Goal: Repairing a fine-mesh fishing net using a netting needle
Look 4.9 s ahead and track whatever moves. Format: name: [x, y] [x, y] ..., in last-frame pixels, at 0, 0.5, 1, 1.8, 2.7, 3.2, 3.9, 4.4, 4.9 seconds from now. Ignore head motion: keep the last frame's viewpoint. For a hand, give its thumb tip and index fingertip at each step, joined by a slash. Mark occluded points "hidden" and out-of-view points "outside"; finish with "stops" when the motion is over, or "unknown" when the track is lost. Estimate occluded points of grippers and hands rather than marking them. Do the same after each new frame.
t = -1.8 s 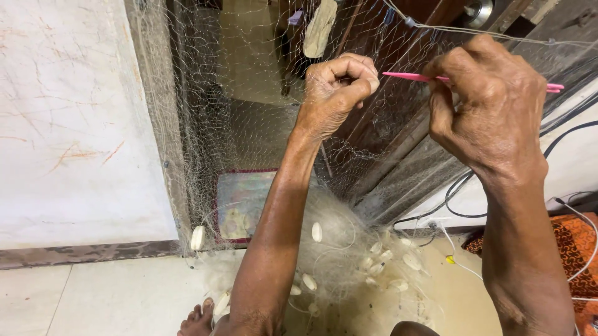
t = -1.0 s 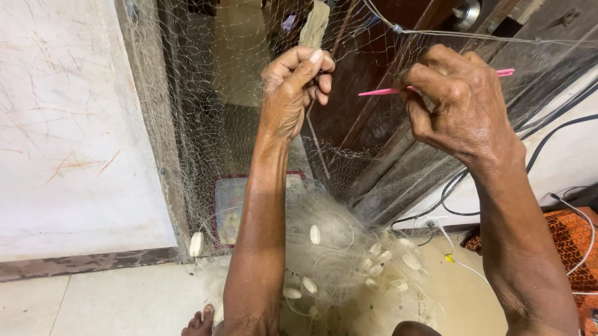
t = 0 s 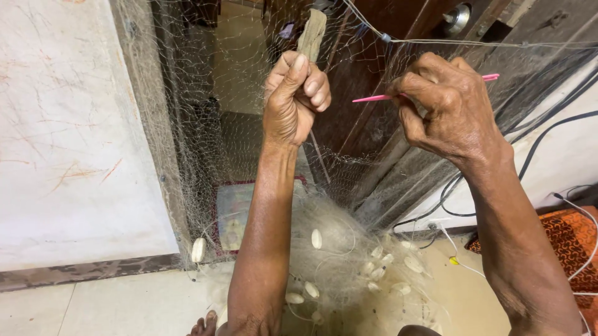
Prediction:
pink netting needle: [426, 89] [430, 89] [439, 88] [431, 87] [451, 96] [432, 99] [447, 108] [449, 102] [449, 103]
fine-mesh fishing net with white floats: [327, 168] [331, 167] [348, 168] [360, 172] [350, 172] [345, 174] [353, 177] [349, 173] [349, 174]
left hand: [303, 61]/[302, 73] [351, 129]/[362, 98] [394, 109]/[394, 66] [398, 93]/[376, 52] [389, 103]/[383, 84] [377, 109]/[379, 79] [391, 84]/[393, 79] [373, 85]/[374, 86] [376, 97]/[382, 95]
right hand: [406, 97]/[395, 95] [412, 100]/[397, 94] [419, 99]/[406, 97] [421, 88]/[404, 82] [419, 90]/[422, 97] [401, 91]/[404, 102] [413, 98]/[418, 107] [416, 91]/[420, 102] [416, 90]/[423, 96]

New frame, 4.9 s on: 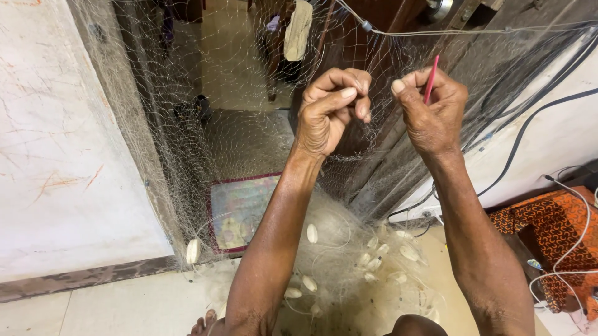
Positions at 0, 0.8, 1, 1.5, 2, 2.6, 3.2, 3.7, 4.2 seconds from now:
pink netting needle: [429, 91] [428, 97] [427, 95] [428, 87] [418, 87] [415, 90] [435, 63] [418, 82] [419, 86]
fine-mesh fishing net with white floats: [332, 168] [327, 167] [327, 169] [326, 169] [324, 168] [327, 168] [320, 168] [319, 168] [329, 169]
left hand: [353, 89]/[359, 86] [347, 91]/[358, 85] [349, 93]/[359, 85] [354, 98]/[367, 85] [360, 97]/[373, 80] [364, 99]/[371, 84] [365, 91]/[367, 85] [368, 96]/[370, 84] [365, 98]/[366, 84]
right hand: [395, 79]/[402, 85] [418, 85]/[416, 95] [411, 88]/[408, 89] [406, 81]/[402, 82] [401, 85]/[392, 81] [398, 84]/[392, 82] [400, 53]/[406, 58] [400, 77]/[382, 75] [403, 81]/[384, 72]

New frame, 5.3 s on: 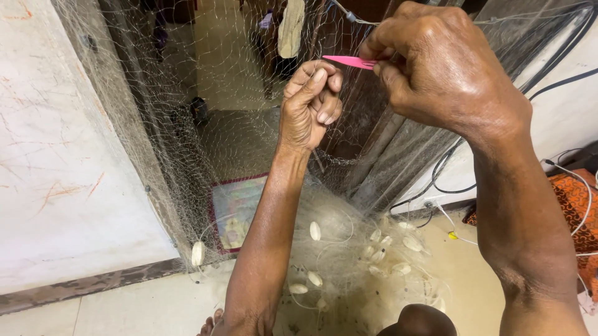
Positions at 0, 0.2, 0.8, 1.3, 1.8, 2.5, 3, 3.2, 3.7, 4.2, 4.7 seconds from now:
pink netting needle: [406, 71] [426, 75] [427, 95] [412, 93] [419, 101] [424, 100] [423, 98] [423, 97] [429, 96] [429, 88] [425, 83]
left hand: [324, 74]/[332, 74] [325, 75]/[334, 69] [350, 68]/[355, 63] [344, 71]/[347, 76] [352, 68]/[356, 69] [323, 66]/[330, 65] [320, 68]/[327, 69] [323, 76]/[329, 76] [331, 79]/[339, 79] [331, 82]/[338, 83] [339, 84]/[345, 89]
right hand: [389, 69]/[370, 58] [418, 67]/[397, 64] [388, 80]/[390, 88] [372, 82]/[377, 88] [380, 90]/[382, 96] [387, 88]/[390, 95] [387, 88]/[393, 93] [390, 85]/[392, 89] [392, 85]/[396, 84] [392, 78]/[395, 81] [417, 73]/[416, 90]

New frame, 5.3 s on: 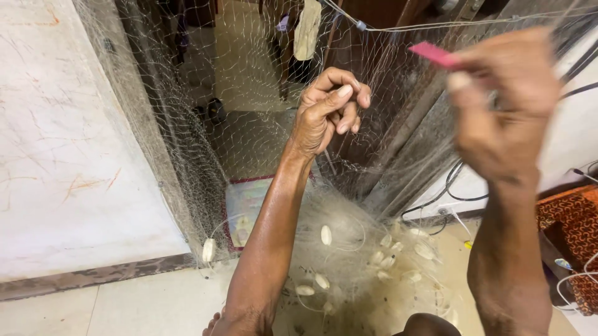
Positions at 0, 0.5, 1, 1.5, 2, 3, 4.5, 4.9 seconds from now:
pink netting needle: [472, 67] [437, 90] [436, 90] [429, 84] [407, 80] [411, 69] [338, 97] [348, 99]
fine-mesh fishing net with white floats: [335, 168] [333, 171] [331, 168] [331, 171] [333, 171] [330, 177] [318, 171] [314, 170]
left hand: [350, 90]/[355, 90] [354, 92]/[360, 91] [356, 94]/[361, 91] [357, 94]/[362, 90] [362, 98]/[369, 82] [307, 69]/[310, 73] [285, 84]/[286, 79] [270, 80]/[273, 78]
right hand: [471, 74]/[461, 70] [417, 91]/[411, 84] [415, 91]/[409, 83] [409, 83]/[403, 76] [369, 71]/[374, 74] [372, 59]/[378, 64] [298, 84]/[300, 83] [314, 89]/[317, 92]

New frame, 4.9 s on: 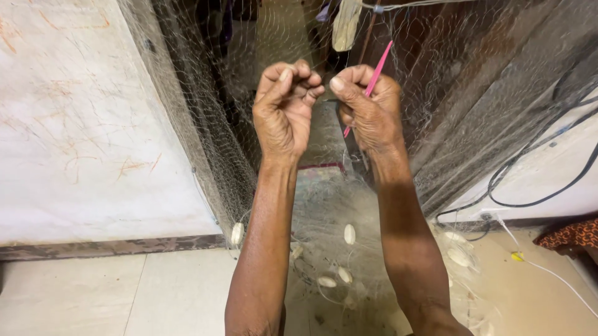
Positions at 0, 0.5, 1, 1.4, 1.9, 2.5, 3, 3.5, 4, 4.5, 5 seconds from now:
pink netting needle: [369, 90] [375, 87] [377, 85] [370, 86] [367, 79] [370, 84] [369, 77] [361, 77] [367, 79] [362, 83] [362, 73]
fine-mesh fishing net with white floats: [331, 161] [329, 160] [326, 160] [323, 162] [323, 160] [320, 162] [321, 161] [318, 162] [316, 163] stops
left hand: [290, 72]/[293, 69] [316, 75]/[310, 62] [322, 74]/[326, 70] [307, 69]/[311, 71] [323, 71]/[326, 70] [307, 70]/[311, 70] [299, 68]/[303, 66] [308, 63]/[313, 63] [305, 64]/[310, 65] stops
right hand: [334, 80]/[338, 83] [346, 76]/[349, 80] [351, 72]/[351, 79] [345, 71]/[345, 81] [330, 67]/[335, 69] [344, 70]/[344, 74] [342, 64]/[343, 67] [335, 67]/[332, 71] [348, 64]/[343, 55] [358, 71]/[349, 62] [344, 53]/[338, 46]

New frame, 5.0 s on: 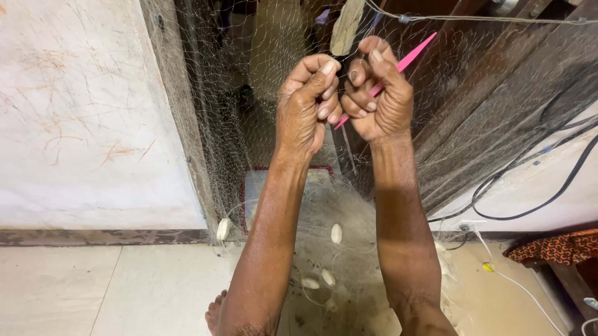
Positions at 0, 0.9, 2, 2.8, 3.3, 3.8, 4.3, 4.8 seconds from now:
pink netting needle: [386, 80] [392, 91] [392, 88] [387, 90] [376, 100] [381, 104] [383, 108] [385, 100]
left hand: [331, 66]/[336, 68] [331, 65]/[334, 69] [342, 69]/[345, 71] [339, 72]/[341, 72] [340, 72]/[341, 74] [342, 75]/[342, 75] [346, 79]/[346, 82] [349, 81]/[349, 83]
right hand: [370, 58]/[366, 51] [376, 67]/[376, 71] [369, 67]/[370, 72] [363, 69]/[362, 72] [337, 96]/[339, 96] [356, 92]/[356, 94] [360, 94]/[359, 96] [358, 83]/[360, 87]

